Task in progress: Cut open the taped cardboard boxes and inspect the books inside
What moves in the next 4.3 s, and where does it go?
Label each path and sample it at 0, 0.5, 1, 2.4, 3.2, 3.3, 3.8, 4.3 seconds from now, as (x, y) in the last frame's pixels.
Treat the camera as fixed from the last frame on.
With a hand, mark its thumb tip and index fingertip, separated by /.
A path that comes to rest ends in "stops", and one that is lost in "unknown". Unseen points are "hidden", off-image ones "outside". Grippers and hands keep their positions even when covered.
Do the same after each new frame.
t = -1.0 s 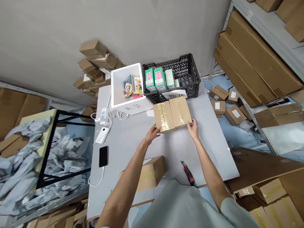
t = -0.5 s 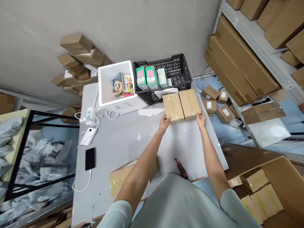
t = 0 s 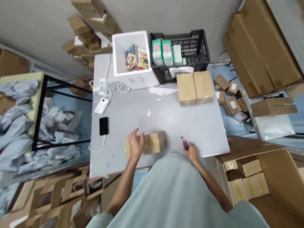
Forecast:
flat taped cardboard box with white label: (146, 143) (135, 151) (126, 163) (113, 167) (115, 166) (115, 167) (117, 167) (119, 167)
red and black utility knife: (185, 144) (166, 146) (146, 159) (106, 172) (96, 177) (95, 177) (116, 172) (163, 162)
left hand: (144, 132)/(140, 128) (133, 143)/(131, 137) (132, 157)/(133, 147) (126, 165)/(131, 152) stops
right hand: (184, 148)/(187, 145) (172, 140)/(176, 140) (160, 146)/(165, 146) (139, 162)/(134, 157) (132, 166)/(129, 160) (132, 166)/(129, 161) (146, 164)/(143, 158) (180, 159)/(178, 153)

